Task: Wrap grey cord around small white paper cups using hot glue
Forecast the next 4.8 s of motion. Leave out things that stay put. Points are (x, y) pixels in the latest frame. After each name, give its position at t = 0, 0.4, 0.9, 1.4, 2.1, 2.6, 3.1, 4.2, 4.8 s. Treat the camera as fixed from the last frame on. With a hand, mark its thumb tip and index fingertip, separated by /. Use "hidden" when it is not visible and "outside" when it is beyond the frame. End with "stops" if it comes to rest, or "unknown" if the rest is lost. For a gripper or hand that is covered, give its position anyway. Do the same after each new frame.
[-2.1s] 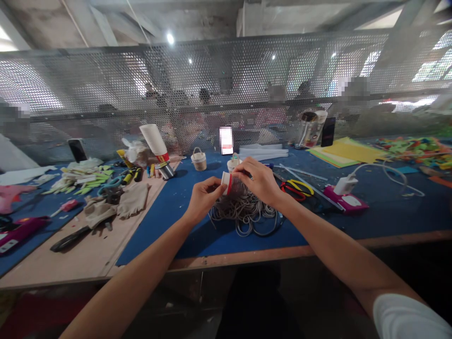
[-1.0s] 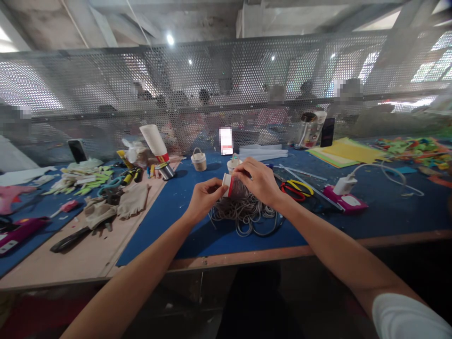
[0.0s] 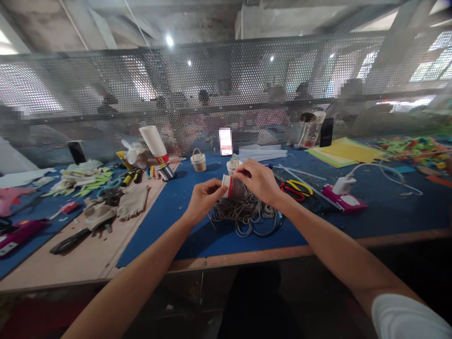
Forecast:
white paper cup with red band, partly wrapped in grey cord: (232, 187) (232, 187) (233, 189) (228, 184) (226, 182) (227, 182) (226, 182) (228, 179) (232, 178)
blue hot glue gun: (270, 169) (270, 169) (270, 169) (270, 169) (270, 169) (270, 169) (268, 164) (260, 152) (269, 158)
left hand: (228, 188)/(229, 191) (227, 188)/(229, 191) (228, 189)/(229, 192) (221, 183)/(223, 184) (221, 182)/(222, 182) (221, 182)/(222, 182) (220, 182)/(221, 183) (222, 184)/(223, 185) (228, 187)/(229, 188)
right hand: (236, 174)/(237, 175) (238, 173)/(238, 175) (237, 175)/(237, 177) (256, 162)/(252, 160) (243, 167)/(241, 166) (268, 165)/(274, 169) (266, 164)/(272, 172) (256, 166)/(257, 176) (248, 173)/(248, 172)

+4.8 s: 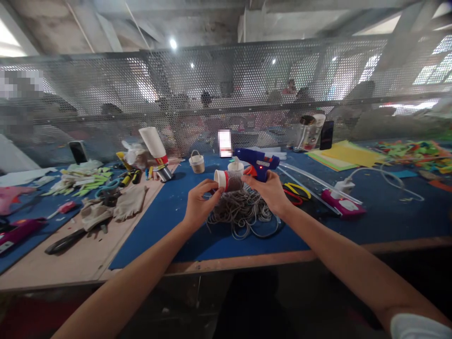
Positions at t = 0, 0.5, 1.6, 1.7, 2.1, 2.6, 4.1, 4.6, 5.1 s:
white paper cup with red band, partly wrapped in grey cord: (228, 181) (227, 181) (215, 173) stops
blue hot glue gun: (257, 162) (246, 170) (244, 173) (242, 175) (238, 179) (238, 180) (240, 179) stops
left hand: (224, 189)/(225, 190) (225, 189)/(226, 192) (210, 179)/(212, 180) (211, 179)/(212, 180) (209, 179)/(211, 181) (210, 180)/(212, 181) (211, 180)/(214, 180) (213, 181)/(214, 183) (213, 182)/(215, 184)
right hand: (244, 176)/(244, 174) (238, 182)/(239, 181) (240, 182)/(239, 183) (239, 183)/(242, 188) (236, 187)/(240, 190) (237, 188)/(239, 188) (239, 186)/(242, 188) (239, 185)/(242, 188) (240, 184)/(242, 184)

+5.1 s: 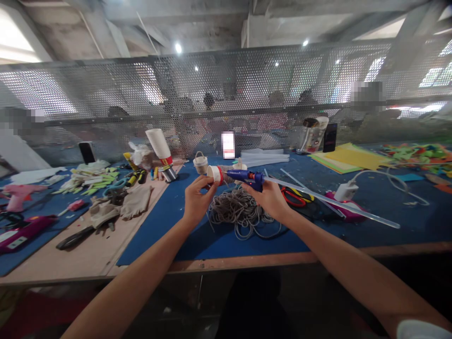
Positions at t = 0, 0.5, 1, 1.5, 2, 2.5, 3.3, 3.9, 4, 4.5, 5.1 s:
blue hot glue gun: (247, 178) (247, 178) (249, 176) (261, 160) (267, 164) (262, 168) (258, 167) (256, 167) (255, 168) (255, 169) (264, 168)
right hand: (244, 185)/(245, 185) (244, 185)/(246, 188) (242, 185)/(248, 192) (259, 169)/(260, 173) (266, 168)/(264, 173) (263, 170)/(263, 178) (263, 171)/(262, 179) (260, 169)/(261, 177) (259, 170)/(260, 177) (259, 173)/(258, 177) (270, 171)/(268, 176)

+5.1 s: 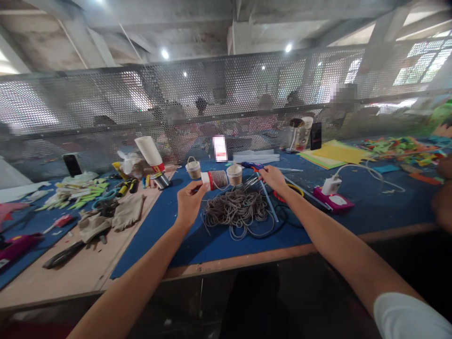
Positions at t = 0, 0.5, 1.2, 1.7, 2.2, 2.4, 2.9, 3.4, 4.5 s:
white paper cup with red band, partly wrapped in grey cord: (214, 180) (214, 180) (214, 180) (213, 181) (218, 186) (221, 187) (223, 189) stops
blue hot glue gun: (254, 169) (259, 171) (256, 172) (262, 175) stops
left hand: (208, 185)/(209, 184) (208, 185)/(209, 184) (208, 185)/(209, 185) (208, 185)/(210, 184) (213, 188)/(217, 188) (215, 190)/(218, 191) (217, 191)/(219, 194) stops
right hand: (261, 171)/(260, 177) (267, 173)/(269, 176) (263, 171)/(269, 169) (221, 190)/(224, 183) (223, 181)/(223, 181) (225, 179)/(224, 179) (228, 177)/(227, 178) stops

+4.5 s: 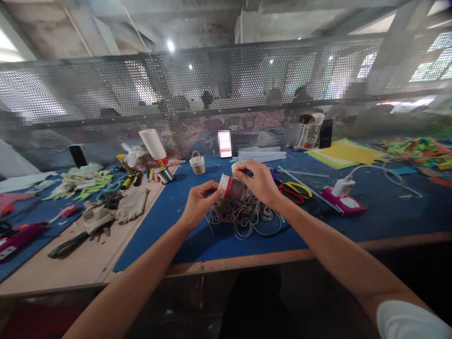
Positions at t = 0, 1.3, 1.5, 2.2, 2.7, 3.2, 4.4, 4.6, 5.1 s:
white paper cup with red band, partly wrapped in grey cord: (231, 188) (232, 191) (233, 191) (234, 193) (229, 184) (227, 178) (225, 182) (226, 183) (229, 187)
left hand: (224, 191)/(225, 194) (225, 192)/(226, 196) (225, 192)/(226, 196) (226, 193)/(226, 197) (222, 188)/(224, 189) (215, 184)/(219, 181) (221, 185)/(222, 186) (223, 187)/(223, 188) (226, 190)/(226, 193)
right hand: (235, 173)/(235, 175) (236, 175)/(235, 177) (236, 176)/(235, 178) (235, 178)/(235, 180) (241, 167)/(235, 173) (234, 185)/(234, 169) (236, 182)/(235, 181) (236, 181)/(235, 181) (237, 177)/(236, 178)

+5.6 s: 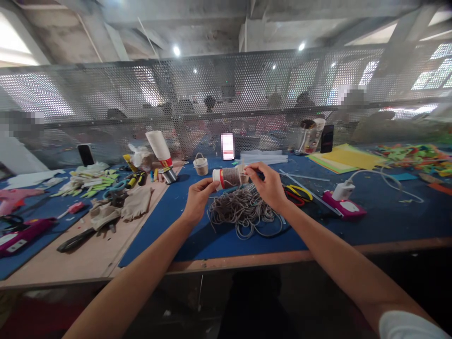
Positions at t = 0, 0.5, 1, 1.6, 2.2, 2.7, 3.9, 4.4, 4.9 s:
blue hot glue gun: (273, 176) (273, 176) (273, 176) (269, 175) (276, 157) (272, 148) (243, 177) stops
right hand: (250, 170)/(246, 171) (258, 168)/(256, 168) (280, 168)/(280, 170) (269, 176)/(279, 179) (279, 160)/(277, 167) (265, 161)/(266, 159) (239, 184)/(245, 190) stops

